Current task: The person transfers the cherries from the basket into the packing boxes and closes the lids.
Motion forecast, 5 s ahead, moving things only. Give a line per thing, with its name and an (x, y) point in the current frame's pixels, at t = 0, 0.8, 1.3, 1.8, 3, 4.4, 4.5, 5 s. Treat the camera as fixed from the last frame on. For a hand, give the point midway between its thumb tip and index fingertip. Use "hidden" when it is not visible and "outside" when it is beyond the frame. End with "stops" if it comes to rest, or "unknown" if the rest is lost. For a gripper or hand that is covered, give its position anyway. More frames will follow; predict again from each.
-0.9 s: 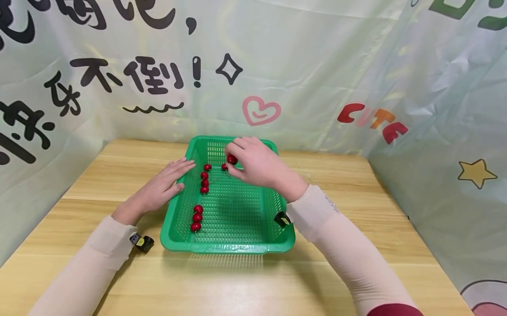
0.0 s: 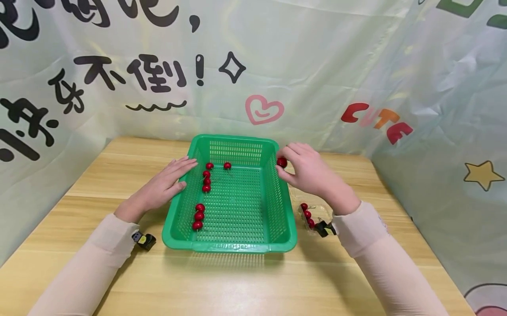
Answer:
red cherry: (282, 162) (315, 189) (325, 208) (328, 219) hidden (330, 227) stops
right hand: (283, 166) (317, 194) (327, 211) (329, 223) (327, 229) (297, 191) (291, 189) (260, 173)

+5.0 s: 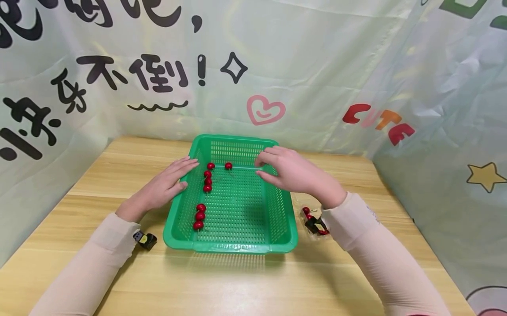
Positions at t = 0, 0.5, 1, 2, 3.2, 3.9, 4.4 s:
red cherry: (201, 207) (201, 207) (201, 207) (201, 207) (202, 208) (207, 199) (211, 186)
right hand: (261, 173) (232, 168) (209, 172) (203, 190) (204, 211) (208, 204) (212, 191)

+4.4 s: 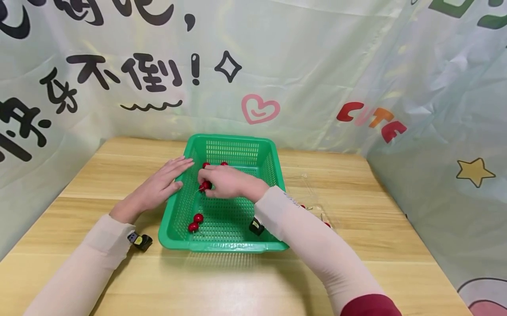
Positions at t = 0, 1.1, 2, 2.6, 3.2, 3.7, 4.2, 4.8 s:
red cherry: (207, 185) (236, 166) (272, 167) (298, 176) (321, 193) (331, 206) (333, 216) (329, 224)
right hand: (207, 190) (237, 169) (276, 169) (301, 179) (323, 195) (332, 209) (332, 218) (334, 221)

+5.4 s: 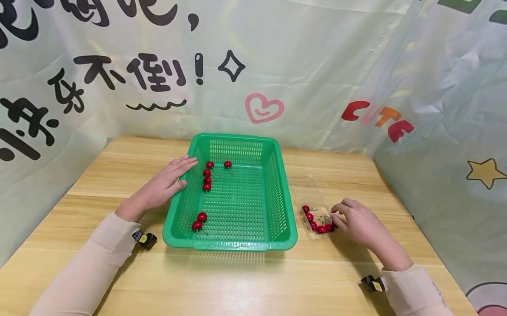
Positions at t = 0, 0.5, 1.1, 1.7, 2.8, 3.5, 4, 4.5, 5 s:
right hand: (337, 217) (332, 208) (315, 196) (285, 180) (215, 161) (197, 187) (198, 205) (202, 216) (203, 219)

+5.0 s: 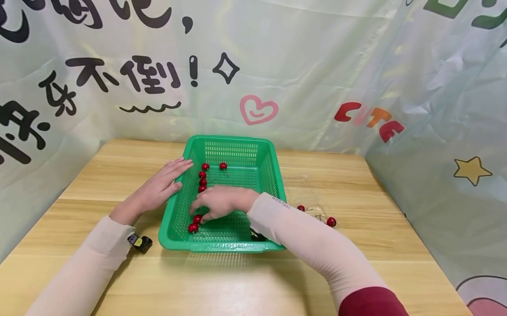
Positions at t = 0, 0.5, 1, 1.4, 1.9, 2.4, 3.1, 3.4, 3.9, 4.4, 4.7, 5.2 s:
red cherry: (198, 219) (199, 218) (201, 205) (202, 200) (204, 191) (215, 174) (242, 153) (256, 147) (286, 150) (310, 167) (317, 181) (323, 199)
right hand: (199, 221) (202, 222) (203, 212) (203, 207) (205, 197) (215, 178) (242, 155) (258, 149) (287, 152) (312, 171) (320, 184) (324, 201)

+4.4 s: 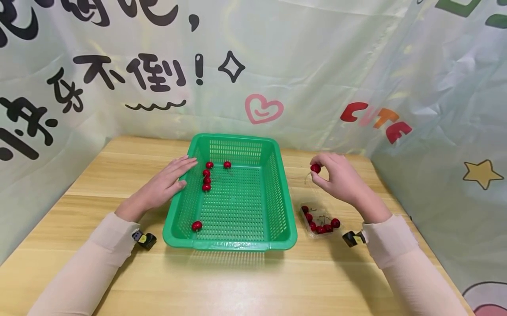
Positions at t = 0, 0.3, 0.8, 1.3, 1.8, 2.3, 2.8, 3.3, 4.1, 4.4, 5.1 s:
red cherry: (315, 168) (322, 182) (328, 199) (330, 210) stops
right hand: (318, 172) (325, 185) (329, 202) (332, 213) (332, 216) (331, 212) (320, 197) (304, 181) (262, 166) (243, 164) (209, 175)

